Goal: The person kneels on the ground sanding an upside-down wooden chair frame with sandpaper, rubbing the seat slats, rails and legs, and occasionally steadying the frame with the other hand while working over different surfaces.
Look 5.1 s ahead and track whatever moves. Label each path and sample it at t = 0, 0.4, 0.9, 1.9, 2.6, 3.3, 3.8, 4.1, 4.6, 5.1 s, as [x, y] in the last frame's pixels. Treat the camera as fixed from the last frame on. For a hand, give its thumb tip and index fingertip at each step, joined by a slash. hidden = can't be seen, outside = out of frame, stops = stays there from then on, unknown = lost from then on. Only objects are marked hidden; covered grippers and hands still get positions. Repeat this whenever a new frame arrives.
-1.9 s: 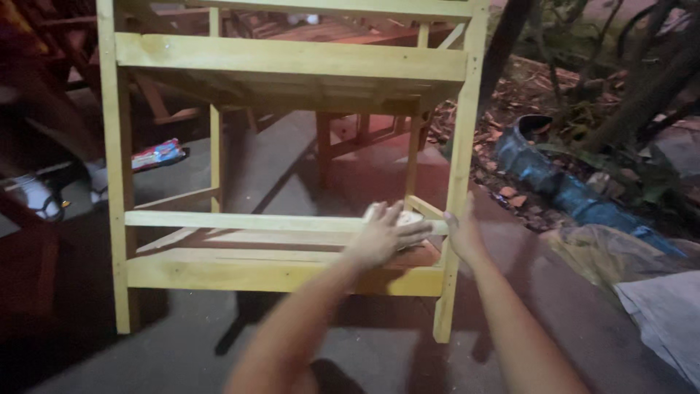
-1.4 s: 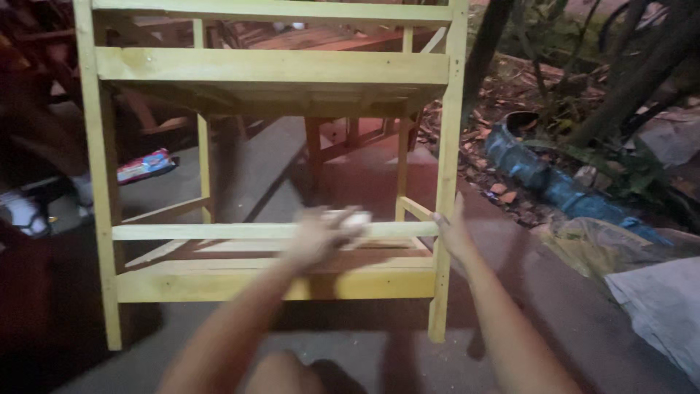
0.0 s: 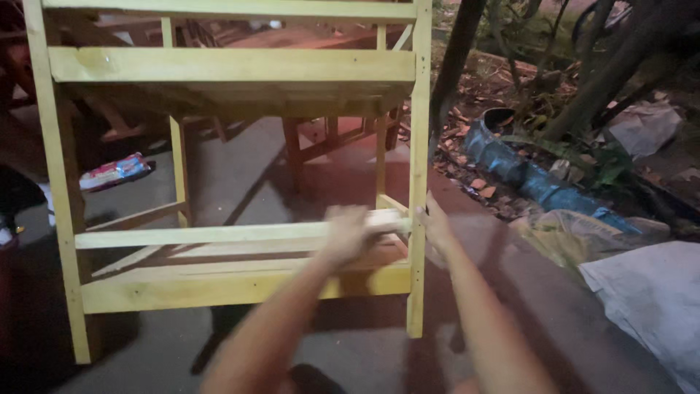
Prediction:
sheet of sandpaper: [377, 220] [397, 220] [383, 222] [179, 212] [306, 265] [220, 267] [360, 267] [220, 269] [272, 272] [360, 264]
left hand: [384, 240]/[381, 226] [398, 248]/[407, 229] [385, 234]/[388, 225] [190, 227]/[202, 213] [328, 283]/[345, 264] [258, 290]/[264, 260] [392, 290]/[399, 256] [259, 270]/[261, 253] [300, 281]/[303, 279] [392, 279]/[395, 259]
right hand: [416, 207]/[420, 188] [416, 207]/[418, 192] [417, 207]/[428, 189] [418, 203]/[424, 188] [414, 236]/[416, 228] [407, 251]/[424, 235] [407, 245]/[416, 241] [406, 242]/[417, 234] [411, 239]/[410, 242] [411, 236]/[412, 237]

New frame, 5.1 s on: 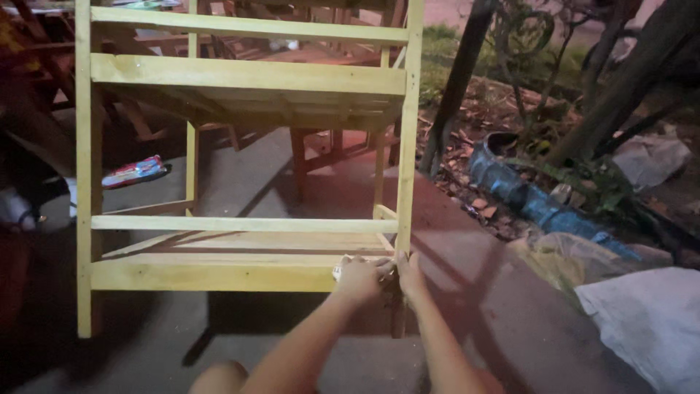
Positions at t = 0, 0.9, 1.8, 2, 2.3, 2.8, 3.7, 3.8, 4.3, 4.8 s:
sheet of sandpaper: [350, 269] [252, 269] [345, 267] [258, 273] [282, 274] [135, 267] [147, 252] [144, 253] [136, 257] [150, 264]
left hand: [379, 286]/[383, 267] [293, 283]/[300, 259] [377, 274]/[378, 273] [299, 281]/[302, 279] [322, 280]/[324, 274] [183, 266]/[193, 278] [150, 280]/[143, 253] [143, 275]/[137, 255] [164, 267]/[162, 252] [174, 276]/[174, 256]
right hand: [400, 246]/[402, 248] [398, 249]/[400, 256] [400, 247]/[399, 251] [400, 249]/[401, 256] [401, 246]/[403, 253] [385, 254]/[400, 247] [229, 273]/[242, 256] [230, 273]/[243, 256] [229, 272]/[242, 258] [228, 289]/[242, 257]

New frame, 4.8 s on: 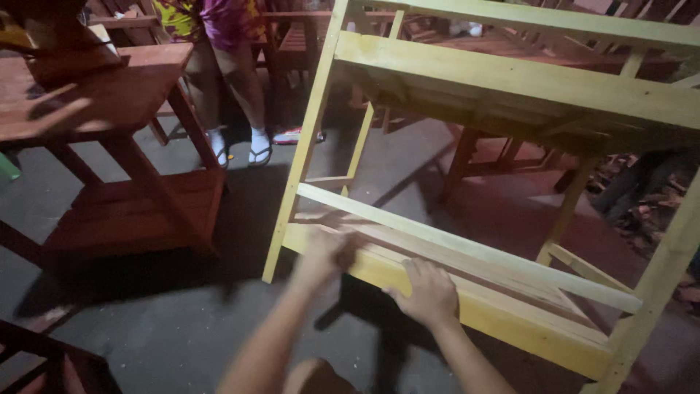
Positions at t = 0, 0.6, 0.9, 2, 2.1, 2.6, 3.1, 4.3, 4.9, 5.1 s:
sheet of sandpaper: [326, 239] [367, 268] [292, 234] [350, 269] [325, 255] [323, 253] [338, 275] [295, 240] [285, 231] [394, 287]
left hand: [343, 257]/[346, 238] [364, 284]/[364, 259] [299, 260]/[296, 247] [367, 270]/[351, 254] [341, 257]/[329, 246] [330, 260]/[317, 250] [352, 276]/[335, 264] [310, 240]/[300, 234] [303, 240]/[289, 233] [406, 286]/[388, 269]
right hand: [389, 289]/[407, 260] [390, 300]/[403, 261] [390, 298]/[396, 258] [386, 286]/[384, 258] [387, 287]/[384, 260] [389, 286]/[387, 260] [389, 285]/[385, 260] [388, 286]/[385, 260] [425, 307]/[425, 265] [432, 284]/[427, 268]

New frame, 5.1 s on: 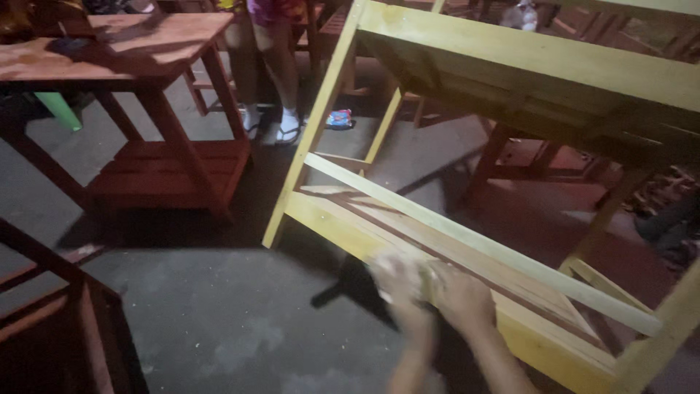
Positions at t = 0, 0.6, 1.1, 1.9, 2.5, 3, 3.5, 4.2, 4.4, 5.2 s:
sheet of sandpaper: [396, 274] [407, 276] [393, 266] [340, 239] [394, 270] [406, 267] [408, 262] [346, 217] [484, 295] [490, 297]
left hand: [408, 274]/[392, 254] [405, 271]/[384, 251] [395, 272]/[380, 251] [362, 244]/[352, 231] [400, 271]/[390, 256] [395, 268]/[383, 247] [409, 273]/[404, 249] [373, 233]/[368, 211] [489, 326]/[494, 305] [501, 320]/[502, 320]
right hand: [437, 277]/[434, 260] [437, 273]/[437, 259] [440, 277]/[438, 261] [438, 276]/[439, 265] [440, 275]/[441, 270] [443, 276]/[441, 273] [445, 276]/[445, 270] [566, 312]/[598, 304] [582, 322]/[630, 317] [638, 332]/[645, 327]

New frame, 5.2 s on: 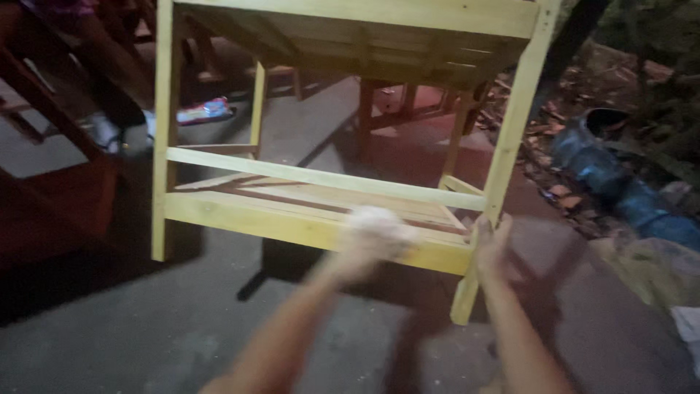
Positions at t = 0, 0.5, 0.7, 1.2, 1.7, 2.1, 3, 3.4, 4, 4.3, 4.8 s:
sheet of sandpaper: [375, 231] [425, 237] [284, 212] [351, 227] [366, 244] [450, 254] [359, 238] [339, 236] [357, 245] [419, 257] [419, 260]
left hand: [387, 247]/[389, 246] [419, 252]/[437, 249] [319, 243]/[329, 234] [372, 248]/[387, 236] [364, 276]/[392, 262] [429, 284]/[461, 270] [360, 262]/[393, 255] [336, 260]/[373, 257] [359, 267]/[387, 259] [403, 276]/[433, 275] [407, 290]/[438, 278]
right hand: [485, 218]/[490, 213] [488, 218]/[490, 215] [487, 220]/[482, 221] [489, 219]/[476, 225] [473, 224]/[476, 227] [469, 229]/[477, 225] [475, 222]/[473, 224] stops

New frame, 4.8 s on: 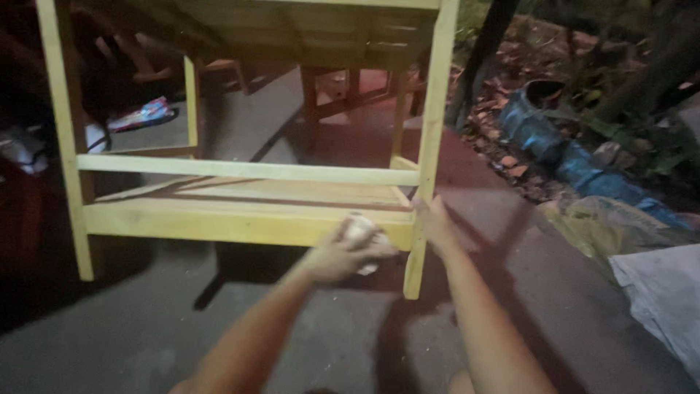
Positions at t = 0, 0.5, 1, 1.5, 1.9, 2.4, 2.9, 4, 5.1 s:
sheet of sandpaper: [366, 241] [365, 240] [353, 230] [268, 232] [96, 212] [327, 229] [178, 225] [380, 223] [335, 228]
left hand: [358, 271]/[385, 255] [352, 270]/[375, 254] [335, 258]/[374, 246] [266, 245]/[280, 224] [132, 234]/[129, 210] [346, 228]/[332, 211] [206, 211]/[174, 220] [350, 214]/[352, 201] [213, 194]/[206, 191]
right hand: [416, 197]/[419, 201] [421, 197]/[422, 200] [422, 195]/[424, 197] [428, 193]/[427, 198] [430, 193]/[433, 195] [428, 192]/[435, 194] [426, 191]/[432, 192] [389, 219]/[399, 204] [337, 232]/[329, 209]

